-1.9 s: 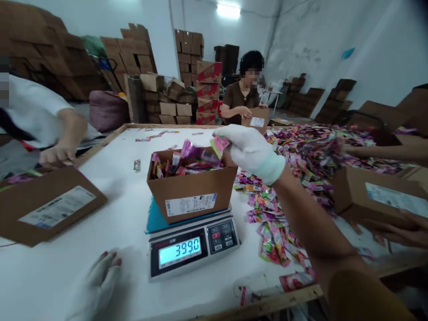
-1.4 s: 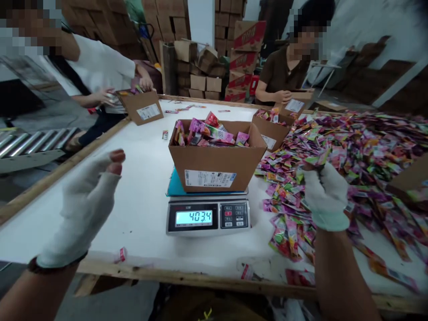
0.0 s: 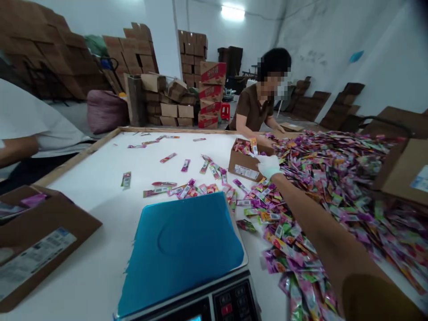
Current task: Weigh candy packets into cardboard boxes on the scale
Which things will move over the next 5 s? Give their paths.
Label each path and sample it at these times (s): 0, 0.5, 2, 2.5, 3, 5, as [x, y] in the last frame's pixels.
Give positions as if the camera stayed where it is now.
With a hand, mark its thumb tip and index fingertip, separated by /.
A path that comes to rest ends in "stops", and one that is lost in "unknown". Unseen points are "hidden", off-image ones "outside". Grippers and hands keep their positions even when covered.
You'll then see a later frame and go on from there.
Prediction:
open cardboard box of candy: [248, 160] [195, 230] [193, 229] [193, 229] [193, 229] outside
open cardboard box of candy: hidden [263, 200] [263, 200] [263, 200] [263, 200] [210, 215]
right hand: [258, 163]/[257, 161] [237, 216]/[238, 216] [276, 216]/[273, 223] [292, 212]/[274, 204] [284, 227]/[275, 215] [247, 211]/[251, 211]

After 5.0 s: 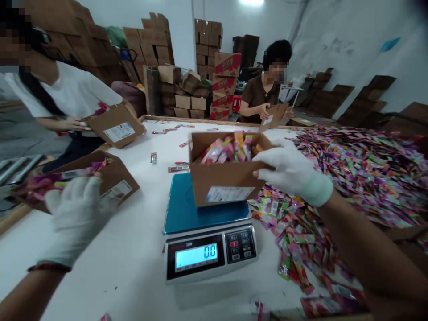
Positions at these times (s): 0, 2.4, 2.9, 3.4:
open cardboard box of candy: [90, 184] [59, 213] stops
open cardboard box of candy: [227, 169] [218, 187] stops
left hand: [122, 197]/[105, 181] [142, 246]/[140, 238] [141, 246]/[141, 239] unknown
right hand: [253, 171]/[256, 172] [217, 157]/[207, 152] [259, 133]/[257, 132] [293, 154]/[290, 148]

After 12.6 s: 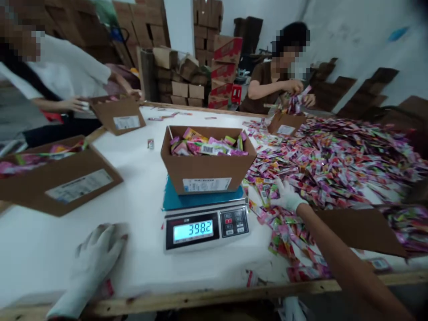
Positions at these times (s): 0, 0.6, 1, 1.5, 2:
handful of candy packets: hidden [285, 162] [192, 146] [263, 117] [268, 111]
right hand: [267, 194]/[272, 182] [286, 158]/[286, 160] [200, 152]/[200, 156] [255, 67]/[244, 73] [245, 61]/[230, 61]

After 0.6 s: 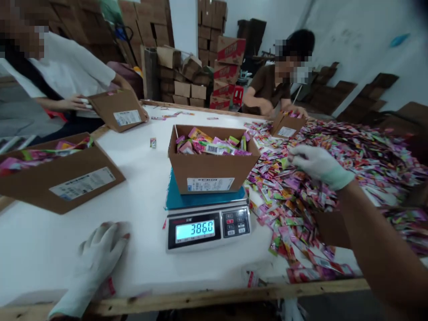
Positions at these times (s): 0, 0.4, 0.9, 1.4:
handful of candy packets: [288, 162] [197, 145] [269, 117] [276, 112]
right hand: [289, 158]/[289, 161] [204, 151]/[205, 155] [264, 69]/[252, 74] [256, 63]/[241, 62]

